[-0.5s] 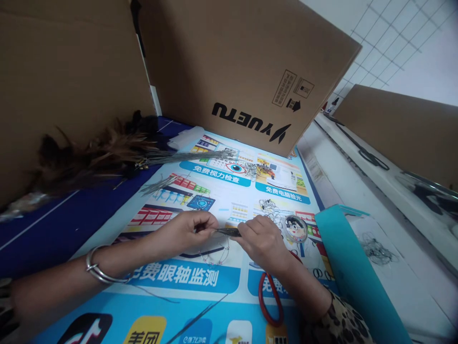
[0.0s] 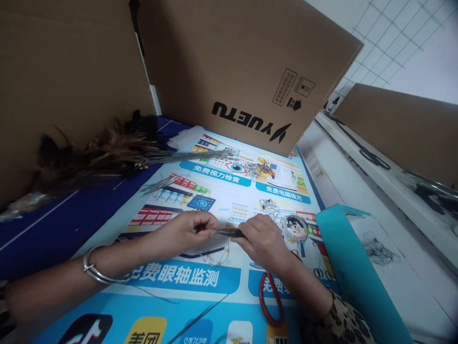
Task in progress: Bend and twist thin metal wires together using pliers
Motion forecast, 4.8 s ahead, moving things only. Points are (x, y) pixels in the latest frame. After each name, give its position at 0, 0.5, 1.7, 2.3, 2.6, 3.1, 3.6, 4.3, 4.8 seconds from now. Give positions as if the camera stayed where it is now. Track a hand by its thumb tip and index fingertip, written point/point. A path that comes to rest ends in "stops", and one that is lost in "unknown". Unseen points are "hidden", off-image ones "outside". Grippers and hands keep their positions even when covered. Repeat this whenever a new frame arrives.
yellow-handled needle-nose pliers: (236, 232) (236, 233) (243, 225) (241, 229) (241, 229) (239, 232) (238, 233) (237, 233) (240, 228)
left hand: (210, 233)/(208, 236) (209, 232)/(210, 235) (214, 224)/(211, 228) (219, 225)/(213, 230) (220, 229)/(215, 231) (221, 230)/(216, 233) (223, 232)/(224, 232) (220, 227)/(215, 227) (221, 228)/(216, 231)
right hand: (233, 240)/(241, 233) (233, 241)/(241, 235) (240, 230)/(244, 228) (232, 236)/(236, 239) (233, 236)/(237, 241) (232, 239)/(236, 243) (231, 239)/(233, 243) (230, 240)/(232, 242) (232, 236)/(233, 239)

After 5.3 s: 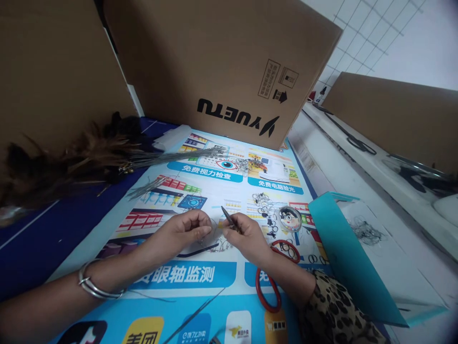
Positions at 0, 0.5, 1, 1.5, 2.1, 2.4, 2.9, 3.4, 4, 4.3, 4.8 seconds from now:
yellow-handled needle-nose pliers: (233, 224) (233, 224) (231, 237) (230, 227) stops
right hand: (224, 232)/(223, 226) (223, 232)/(223, 226) (226, 235)/(220, 224) (214, 236)/(225, 235) (217, 234)/(222, 235) (219, 233)/(224, 233) (221, 234)/(223, 232) (220, 235)/(221, 234) (220, 233)/(221, 231) stops

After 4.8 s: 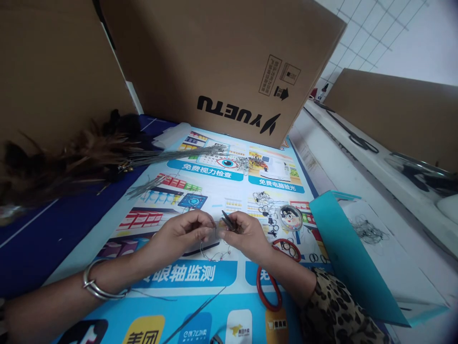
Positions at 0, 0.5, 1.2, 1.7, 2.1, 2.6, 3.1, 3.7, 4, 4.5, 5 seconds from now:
yellow-handled needle-nose pliers: (233, 226) (233, 225) (235, 222) (232, 215) stops
right hand: (220, 233)/(223, 228) (220, 234)/(222, 229) (228, 225)/(231, 214) (223, 231)/(220, 227) (229, 226)/(223, 223) (223, 234)/(222, 222) (220, 237)/(218, 221) (221, 240)/(219, 217) (219, 238)/(220, 217) (219, 241)/(221, 219) (218, 239)/(224, 222)

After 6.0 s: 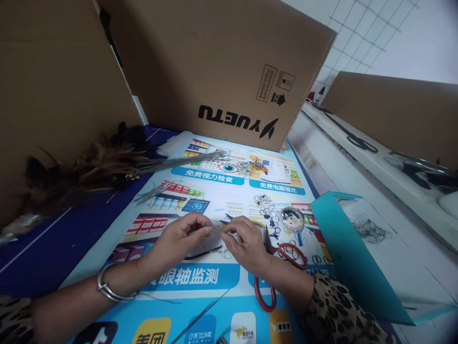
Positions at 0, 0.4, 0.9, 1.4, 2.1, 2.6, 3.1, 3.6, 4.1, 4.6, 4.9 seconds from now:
right hand: (225, 236)/(223, 233) (229, 231)/(226, 230) (229, 231)/(226, 230) (225, 238)/(224, 228) (223, 237)/(224, 225) (224, 236)/(223, 229) (229, 230)/(225, 229) (230, 229)/(225, 223) (227, 237)/(220, 234) (220, 239)/(221, 226) (223, 237)/(222, 224)

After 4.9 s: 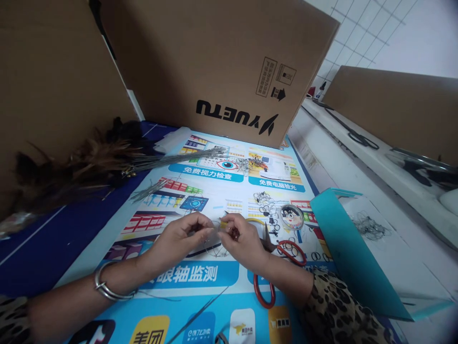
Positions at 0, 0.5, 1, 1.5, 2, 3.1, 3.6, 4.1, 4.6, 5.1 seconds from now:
right hand: (222, 234)/(221, 222) (222, 234)/(221, 234) (222, 235)/(221, 234) (216, 236)/(218, 227) (220, 233)/(222, 221) (222, 227)/(223, 226) (220, 232)/(221, 224) (220, 239)/(216, 223) (219, 241)/(216, 220) (222, 235)/(216, 214)

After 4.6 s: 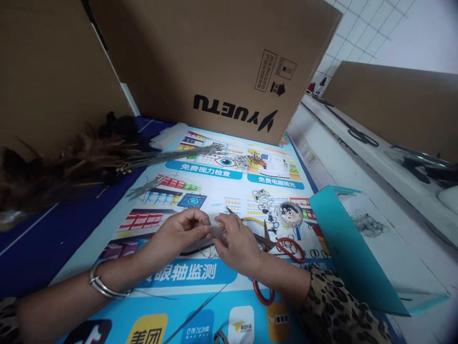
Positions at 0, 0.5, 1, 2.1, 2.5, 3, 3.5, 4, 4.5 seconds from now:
right hand: (218, 239)/(215, 218) (221, 233)/(215, 212) (220, 234)/(216, 217) (214, 239)/(216, 237) (218, 232)/(219, 232) (220, 234)/(221, 231) (223, 230)/(219, 220) (220, 230)/(215, 226) (216, 235)/(219, 232)

